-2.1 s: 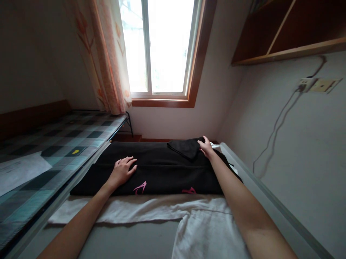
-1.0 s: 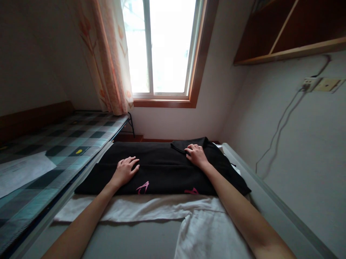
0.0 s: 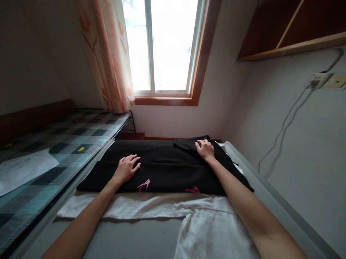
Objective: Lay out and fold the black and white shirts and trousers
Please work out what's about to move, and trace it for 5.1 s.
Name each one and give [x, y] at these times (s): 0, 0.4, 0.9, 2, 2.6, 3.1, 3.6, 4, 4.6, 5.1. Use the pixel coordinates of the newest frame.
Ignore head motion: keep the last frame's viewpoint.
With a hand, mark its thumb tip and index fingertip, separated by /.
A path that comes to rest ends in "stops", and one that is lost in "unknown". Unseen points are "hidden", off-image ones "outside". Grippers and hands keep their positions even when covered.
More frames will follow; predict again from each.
left hand: [140, 164]/[140, 159] [140, 163]/[140, 159] [140, 163]/[141, 158] [140, 163]/[141, 158] [140, 163]/[140, 158] [140, 163]/[140, 159] [140, 163]/[140, 158] [151, 147]/[153, 140] [158, 143]/[162, 141] [146, 144]/[150, 144]
right hand: [196, 143]/[197, 142] [203, 137]/[207, 132] [203, 133]/[209, 132] [199, 138]/[200, 138] [209, 141]/[207, 143] [211, 158]/[205, 152] [210, 156]/[208, 151] [213, 157]/[210, 153] [216, 156]/[213, 151] [216, 156]/[213, 151]

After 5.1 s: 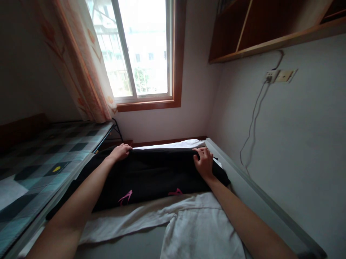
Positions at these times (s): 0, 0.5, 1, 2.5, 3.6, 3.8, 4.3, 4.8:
left hand: [128, 153]/[133, 151] [126, 152]/[128, 152] [121, 146]/[122, 145] [81, 183]/[85, 181] [167, 162]/[169, 162] [168, 166]/[170, 166] [169, 167]/[171, 167] [167, 164]/[169, 164]
right hand: [196, 154]/[193, 150] [196, 154]/[193, 150] [196, 154]/[194, 148] [209, 163]/[205, 162] [208, 159]/[204, 157] [206, 161]/[202, 158] [194, 164]/[194, 165] [205, 160]/[203, 158]

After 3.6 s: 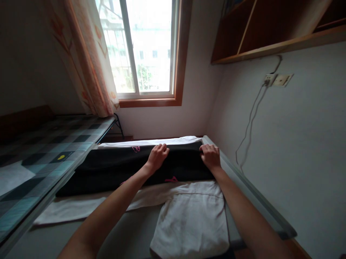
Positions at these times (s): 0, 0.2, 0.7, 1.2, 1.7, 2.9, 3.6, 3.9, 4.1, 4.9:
left hand: [165, 153]/[167, 154] [167, 157]/[168, 158] [167, 158]/[169, 158] [165, 156]/[167, 156] [162, 160]/[164, 156] [160, 160]/[164, 159] [96, 166]/[103, 163] [80, 169]/[86, 168] [77, 167]/[80, 168] [79, 170]/[83, 171]
right hand: [203, 153]/[200, 151] [201, 155]/[198, 152] [190, 157]/[190, 158] [201, 154]/[199, 152] [204, 150]/[201, 149] [200, 156]/[198, 154] [200, 156]/[198, 155] [201, 154]/[199, 154] [202, 153]/[200, 152] [200, 157]/[200, 156]

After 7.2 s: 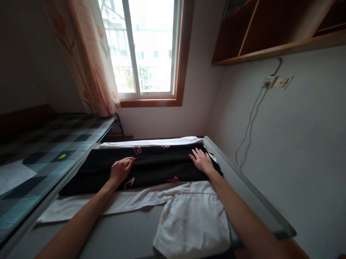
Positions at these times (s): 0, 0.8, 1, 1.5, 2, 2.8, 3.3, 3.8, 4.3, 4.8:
left hand: [134, 161]/[134, 164] [130, 162]/[129, 164] [130, 162]/[129, 164] [130, 162]/[129, 164] [130, 162]/[130, 164] [139, 167]/[140, 164] [138, 165]/[139, 164] [131, 162]/[131, 164] [117, 159]/[115, 155] [104, 161]/[100, 158]
right hand: [190, 155]/[192, 150] [197, 152]/[200, 142] [197, 152]/[200, 144] [197, 153]/[198, 145] [197, 154]/[198, 145] [191, 155]/[189, 154] [197, 159]/[192, 156] [202, 155]/[198, 153] [195, 153]/[193, 149] [192, 158]/[191, 152]

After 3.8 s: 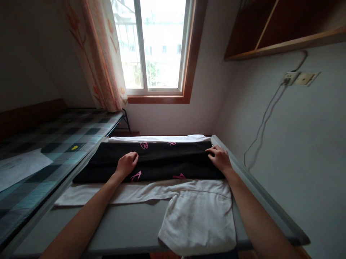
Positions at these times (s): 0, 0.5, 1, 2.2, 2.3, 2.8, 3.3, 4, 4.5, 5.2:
black shirt with pink letters: [157, 161] [157, 161] [157, 161] [157, 160] [158, 160] [168, 161] stops
left hand: [138, 156]/[138, 159] [125, 153]/[123, 149] [112, 154]/[108, 152] [101, 155]/[95, 154] [108, 151]/[103, 149] [144, 158]/[142, 154] [148, 157]/[146, 153] [152, 151]/[147, 154] [153, 154]/[151, 146] [148, 153]/[148, 154]
right hand: [209, 154]/[205, 152] [202, 151]/[200, 148] [199, 156]/[197, 151] stops

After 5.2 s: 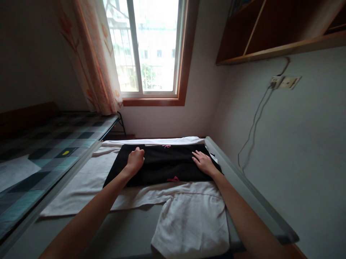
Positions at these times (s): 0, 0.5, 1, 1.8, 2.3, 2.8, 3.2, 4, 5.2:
left hand: [142, 156]/[142, 157] [144, 156]/[144, 155] [147, 157]/[147, 157] [144, 160]/[142, 158] [145, 157]/[145, 155] [152, 159]/[151, 157] [154, 164]/[155, 159] stops

